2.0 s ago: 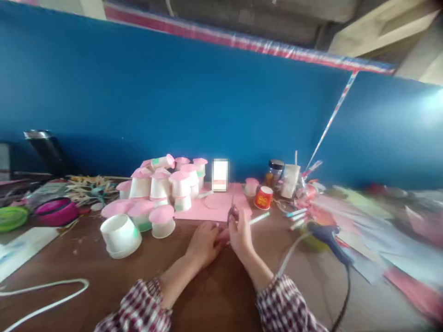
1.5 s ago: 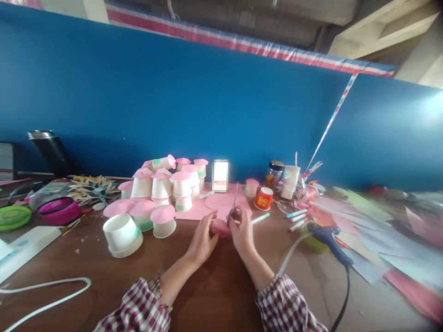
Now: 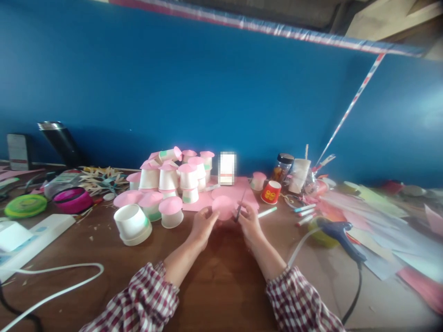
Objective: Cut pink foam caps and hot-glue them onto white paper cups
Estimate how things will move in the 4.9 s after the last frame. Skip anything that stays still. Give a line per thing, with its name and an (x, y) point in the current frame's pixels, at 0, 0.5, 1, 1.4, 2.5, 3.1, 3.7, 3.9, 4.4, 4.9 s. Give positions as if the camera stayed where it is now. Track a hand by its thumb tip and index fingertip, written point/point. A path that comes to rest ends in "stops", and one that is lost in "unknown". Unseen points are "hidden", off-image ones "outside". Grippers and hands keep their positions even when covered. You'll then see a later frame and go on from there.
dark-handled scissors: (239, 208) (240, 209) (237, 210) (238, 209) (222, 223) (221, 225) (221, 224) (221, 224) (221, 225) (236, 212)
pink foam circle: (224, 207) (225, 207) (222, 211) (221, 209) (211, 200) (209, 199) stops
left hand: (221, 210)/(220, 210) (216, 214)/(222, 212) (211, 201)/(214, 202) (218, 208)/(214, 212) (210, 202)/(209, 206) (208, 203)/(208, 205) (208, 202)/(208, 205) (209, 202)/(207, 205) (207, 201)/(205, 204) (205, 201)/(203, 207)
right hand: (233, 209)/(238, 203) (234, 208)/(235, 202) (229, 213)/(234, 203) (230, 210)/(235, 203) (218, 226)/(215, 226) (217, 227)/(215, 227) (215, 228)/(215, 228) (215, 227)/(215, 228) (216, 231)/(217, 225) (236, 218)/(241, 215)

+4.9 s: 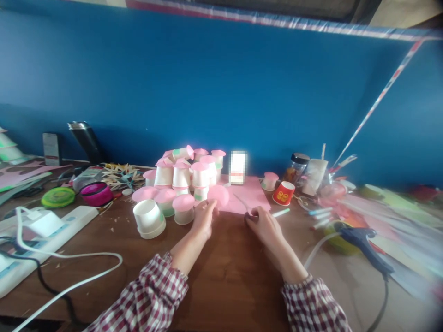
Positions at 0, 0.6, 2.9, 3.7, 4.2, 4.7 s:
dark-handled scissors: (248, 211) (252, 209) (253, 203) (249, 207) (255, 206) (248, 208)
pink foam circle: hidden hidden hidden (234, 198) (241, 204) (224, 193)
left hand: (217, 200)/(215, 205) (223, 205)/(218, 206) (230, 191)/(230, 191) (227, 197)/(225, 196) (236, 205)/(231, 195) (222, 195)/(219, 198)
right hand: (248, 218)/(252, 215) (253, 213)/(254, 210) (252, 207)/(252, 202) (249, 204)/(245, 205) (249, 208)/(251, 203) (243, 210)/(243, 205)

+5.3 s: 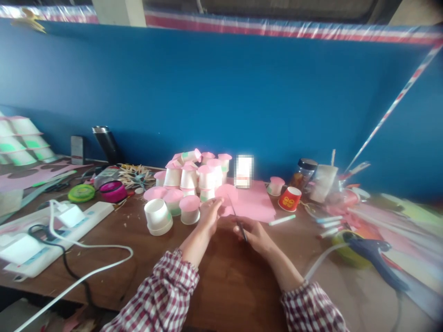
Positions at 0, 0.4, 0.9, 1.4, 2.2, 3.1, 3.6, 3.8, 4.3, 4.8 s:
dark-handled scissors: (239, 223) (239, 222) (240, 222) (240, 222) (240, 221) (252, 214) (253, 214) (255, 212) stops
left hand: (224, 198)/(223, 199) (226, 199)/(226, 202) (227, 200)/(227, 203) (226, 200)/(225, 202) (225, 199)/(223, 201) (223, 203)/(222, 203) (225, 207)/(222, 195) (237, 206)/(238, 207) (243, 208)/(243, 209) (235, 195)/(234, 193)
right hand: (233, 228)/(231, 221) (234, 227)/(231, 220) (234, 225)/(232, 221) (235, 225)/(232, 222) (234, 225)/(233, 222) (245, 212)/(244, 213) (248, 210)/(245, 211) (251, 209)/(247, 210) (254, 206)/(249, 212) (253, 207)/(248, 208)

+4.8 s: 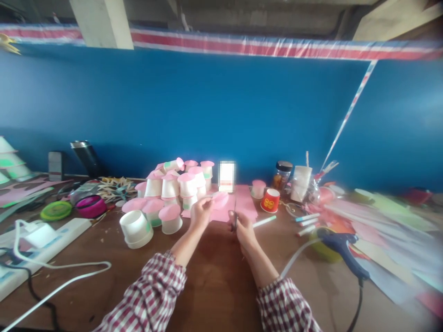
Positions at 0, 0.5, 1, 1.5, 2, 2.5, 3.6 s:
dark-handled scissors: (235, 218) (221, 225) stops
pink foam circle: (219, 200) (208, 197) (214, 203) stops
left hand: (215, 201)/(214, 200) (203, 200)/(202, 200) (209, 205)/(210, 205) stops
right hand: (230, 211)/(228, 213) (216, 226)/(216, 225) (216, 225)/(216, 226) (216, 226)/(215, 227) stops

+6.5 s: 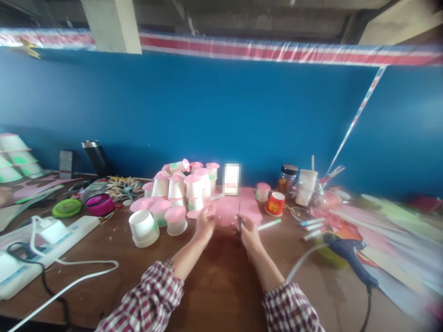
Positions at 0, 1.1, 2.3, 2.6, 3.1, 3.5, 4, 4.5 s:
dark-handled scissors: (239, 219) (236, 222) (232, 223) (225, 228) stops
pink foam circle: (226, 213) (225, 220) (217, 208) (212, 204) (215, 207) stops
left hand: (222, 215)/(216, 207) (220, 218)/(220, 219) (214, 212)/(213, 212) (208, 207)/(207, 207) (211, 210)/(212, 211) stops
right hand: (234, 215)/(232, 217) (229, 218)/(230, 220) (226, 222)/(226, 222) (220, 231)/(221, 231) (219, 233)/(219, 233) stops

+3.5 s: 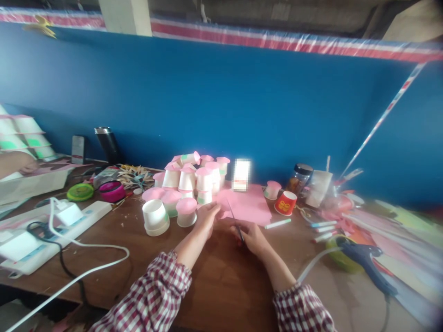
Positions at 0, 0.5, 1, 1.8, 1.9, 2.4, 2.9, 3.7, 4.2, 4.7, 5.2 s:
dark-handled scissors: (236, 225) (236, 225) (237, 225) (243, 223) (247, 220) (255, 217) (254, 216) (260, 213) (260, 215) (259, 215) (256, 215)
pink foam circle: (227, 202) (227, 203) (227, 203) (224, 204) (223, 205) (221, 211) hidden hidden hidden hidden hidden
pink foam circle: hidden hidden hidden hidden hidden hidden hidden hidden (249, 215) (243, 213) (237, 200)
left hand: (223, 204)/(224, 206) (224, 204)/(223, 206) (223, 204)/(223, 205) (217, 205)/(219, 204) (217, 207)/(218, 204) (217, 208)/(219, 205) (234, 203)/(232, 201) unknown
right hand: (231, 228)/(230, 228) (231, 228)/(230, 229) (231, 228)/(231, 230) (236, 223)/(236, 222) (239, 219)/(239, 219) (249, 210)/(246, 214) (249, 210)/(245, 213) (258, 207)/(252, 213) (257, 207)/(252, 213) (255, 208)/(253, 219) (252, 209)/(248, 212)

